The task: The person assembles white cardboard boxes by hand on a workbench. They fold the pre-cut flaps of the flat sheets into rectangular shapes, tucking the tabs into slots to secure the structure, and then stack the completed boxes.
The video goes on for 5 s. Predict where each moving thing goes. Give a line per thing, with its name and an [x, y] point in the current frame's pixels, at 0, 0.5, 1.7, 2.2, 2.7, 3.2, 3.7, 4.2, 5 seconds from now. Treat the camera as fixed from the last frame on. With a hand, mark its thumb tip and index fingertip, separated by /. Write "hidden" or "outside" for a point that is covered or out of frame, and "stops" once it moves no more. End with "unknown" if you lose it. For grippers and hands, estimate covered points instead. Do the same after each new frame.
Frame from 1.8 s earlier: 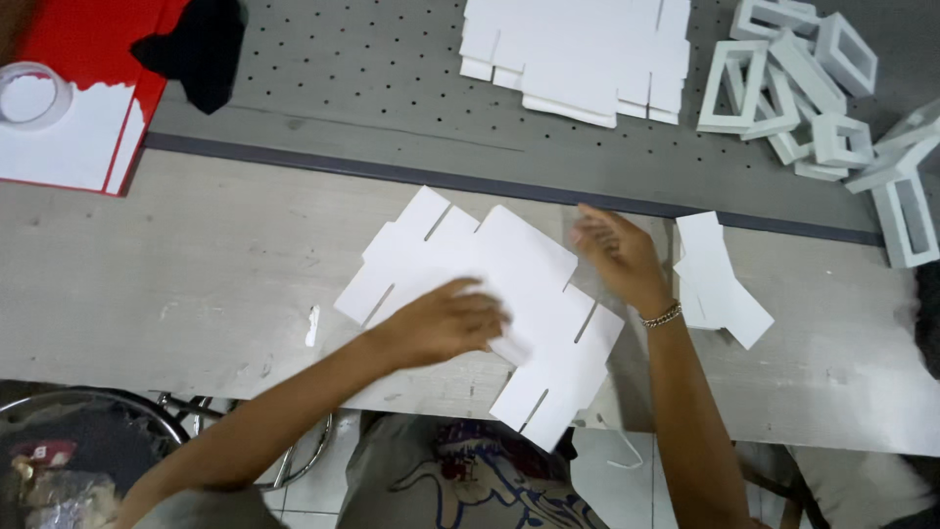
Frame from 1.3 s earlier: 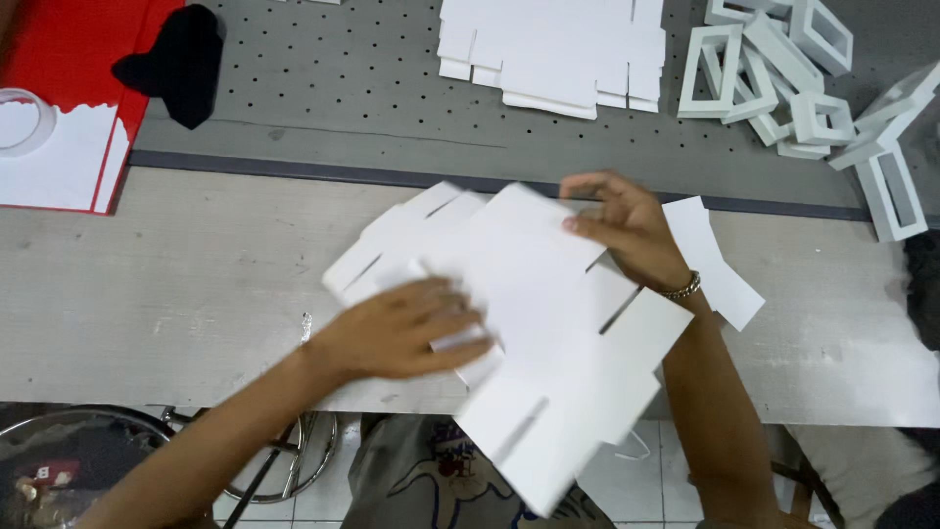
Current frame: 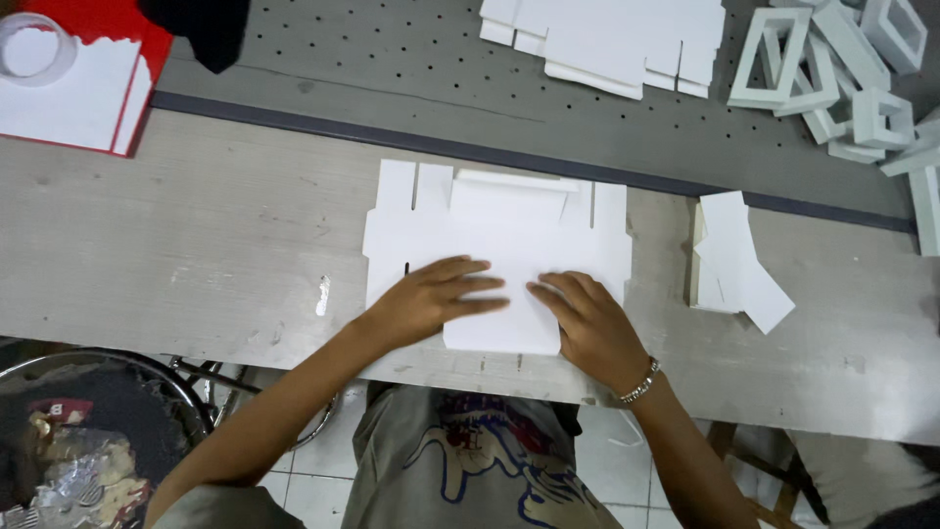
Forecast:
left hand: [466, 299]/[503, 304] [455, 269]/[471, 259] [492, 282]/[458, 190] [455, 317]/[479, 303] [471, 292]/[493, 250] [486, 389]/[494, 282] [485, 312]/[487, 272] [475, 270]/[481, 256] [502, 328]/[509, 210]
right hand: [561, 318]/[528, 290] [551, 280]/[539, 266] [532, 262]/[574, 215] [532, 338]/[515, 308] [529, 288]/[529, 247] [484, 350]/[496, 293] [521, 317]/[529, 275] [526, 279]/[530, 278] [485, 318]/[508, 226]

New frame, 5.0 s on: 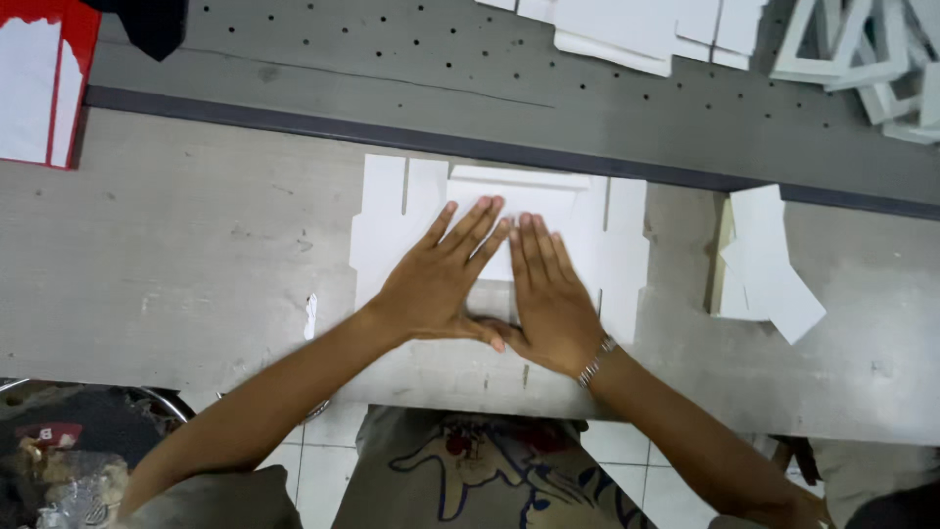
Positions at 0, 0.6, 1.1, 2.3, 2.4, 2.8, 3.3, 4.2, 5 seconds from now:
white die-cut cardboard box blank: [501, 248] [491, 306] [507, 245] [522, 262] [518, 259] [522, 244] [518, 250] [526, 203] [546, 179]
left hand: [506, 356]/[512, 222] [483, 335]/[490, 333] [471, 324]/[458, 277] [452, 377]/[485, 340] [452, 360]/[478, 330] [467, 265]/[444, 193] [500, 401]/[503, 287] [465, 339]/[481, 318] [479, 285]/[494, 274]
right hand: [487, 334]/[511, 235] [573, 290]/[649, 207] [602, 259]/[603, 235] [595, 390]/[549, 329] [600, 365]/[551, 328] [567, 295]/[616, 242] [512, 356]/[514, 302] [543, 348]/[527, 320] [540, 277]/[535, 269]

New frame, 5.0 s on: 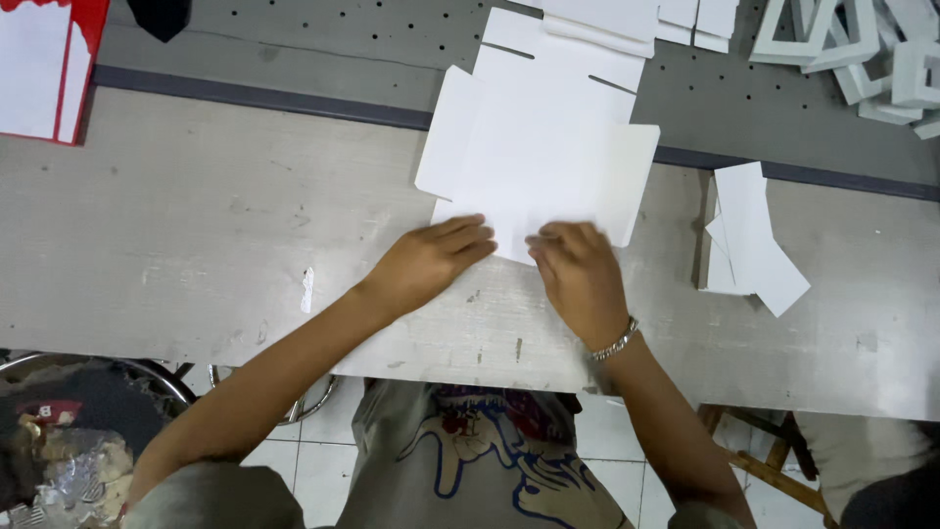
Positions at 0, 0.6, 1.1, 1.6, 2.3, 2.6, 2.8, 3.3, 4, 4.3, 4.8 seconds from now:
white die-cut cardboard box blank: [538, 154] [539, 149] [539, 156] [540, 158] [537, 158] [536, 169] [499, 179] [473, 220] [483, 217] stops
left hand: [475, 258]/[489, 246] [485, 263]/[495, 242] [510, 253]/[513, 222] [516, 202]/[544, 166] [529, 221]/[527, 135] [467, 226]/[475, 229] [449, 263]/[448, 246] [394, 280]/[393, 262] [390, 250]/[380, 252] [396, 239]/[385, 209] [392, 236]/[391, 220]
right hand: [533, 251]/[529, 243] [533, 268]/[526, 231] [534, 256]/[532, 222] [538, 211]/[544, 166] [530, 217]/[538, 161] [491, 317]/[475, 282] [484, 287]/[454, 265] [433, 286]/[413, 252] [423, 249]/[438, 244] [421, 233]/[442, 230] [416, 234]/[416, 234]

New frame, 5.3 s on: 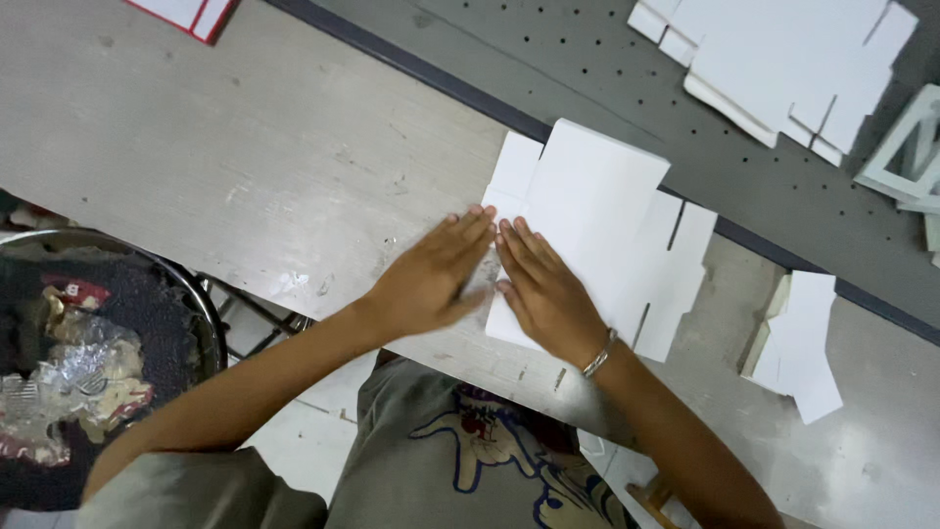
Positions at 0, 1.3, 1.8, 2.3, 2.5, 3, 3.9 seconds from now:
white die-cut cardboard box blank: [577, 240] [524, 243] [526, 238] [525, 239] [527, 240] [527, 242] [617, 231]
left hand: [495, 297]/[495, 233] [567, 346]/[574, 292] [554, 292]/[571, 289] [576, 286]/[574, 276] [577, 283]/[598, 237] [576, 324]/[602, 275] [514, 203]/[520, 167]
right hand: [500, 282]/[494, 239] [598, 279]/[599, 261] [596, 315]/[584, 295] [604, 293]/[622, 263] [600, 288]/[637, 249] [557, 332]/[594, 288] [543, 417]/[557, 309]

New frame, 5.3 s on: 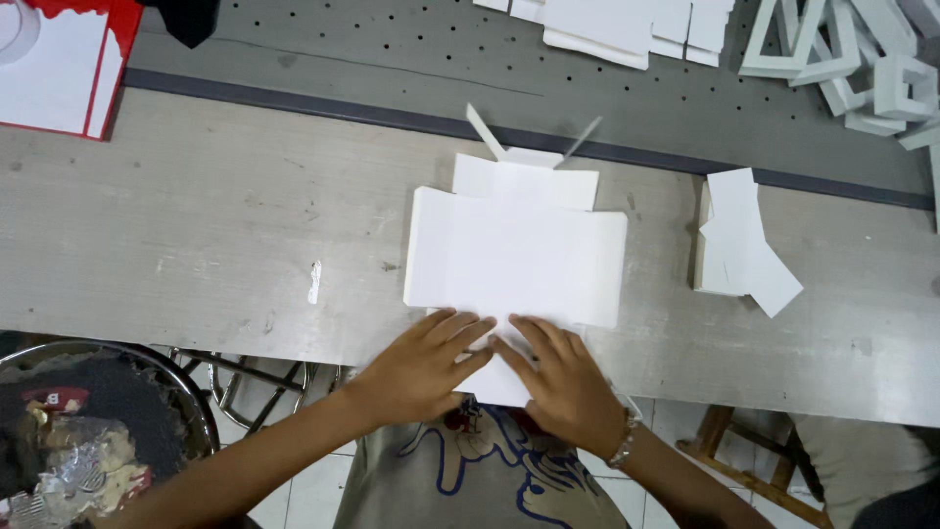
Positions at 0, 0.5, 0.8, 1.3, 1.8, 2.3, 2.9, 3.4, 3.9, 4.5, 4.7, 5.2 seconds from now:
white die-cut cardboard box blank: [515, 259] [522, 259] [524, 251] [520, 232] [532, 179] [530, 187] [535, 186] [537, 186] [537, 188] [532, 187] [541, 203] [525, 216]
left hand: [459, 400]/[492, 350] [472, 278]/[500, 224] [494, 349]/[512, 298] [513, 347]/[513, 261] [472, 266]/[477, 272] [486, 276]/[493, 261] [503, 347]/[509, 270] [514, 282]/[511, 250] [520, 228]/[538, 189] [510, 217]/[505, 147] [497, 258]/[505, 251] [442, 242]/[454, 232]
right hand: [538, 388]/[495, 337] [532, 261]/[552, 268] [544, 285]/[546, 278] [503, 341]/[499, 276] [556, 293]/[552, 285] [549, 284]/[542, 268] [494, 331]/[501, 277] [534, 280]/[530, 251] [546, 232]/[548, 185] [500, 242]/[499, 176] [574, 241]/[567, 234] [493, 260]/[485, 224]

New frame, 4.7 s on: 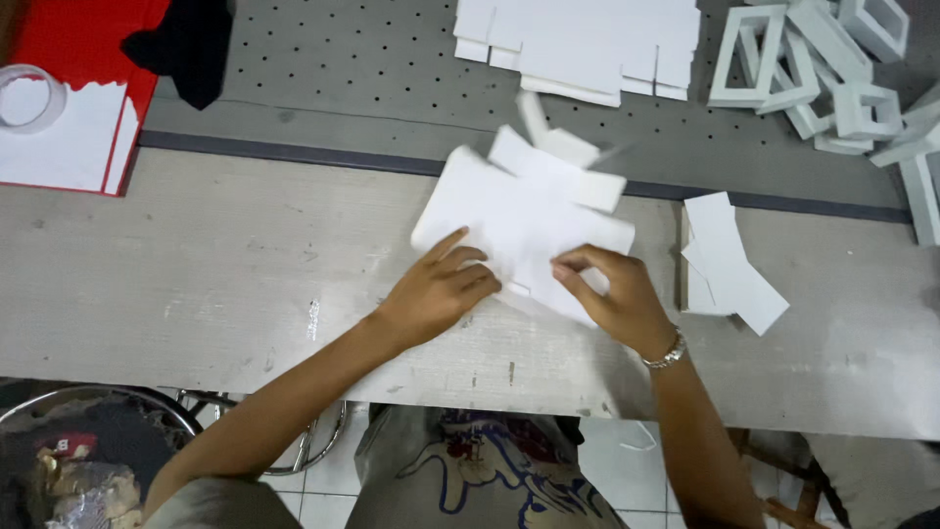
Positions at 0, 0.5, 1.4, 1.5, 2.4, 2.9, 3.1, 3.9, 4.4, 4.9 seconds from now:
white die-cut cardboard box blank: [523, 238] [509, 250] [508, 236] [508, 238] [468, 295] [449, 234] [458, 235] stops
left hand: [486, 292]/[493, 285] [433, 279]/[444, 269] [429, 263]/[428, 227] [428, 263]/[418, 216] [400, 277]/[405, 287] [490, 301]/[516, 269] [507, 330]/[520, 260] [506, 278]/[525, 262] [506, 277]/[520, 240] [511, 301]/[521, 262]
right hand: [555, 272]/[549, 267] [482, 294]/[473, 260] [452, 259]/[465, 259] [453, 256]/[463, 243] [462, 223]/[450, 201] [529, 219]/[523, 211] [545, 256]/[559, 235] [541, 297]/[532, 271] [544, 266]/[545, 238] [523, 291]/[530, 254]

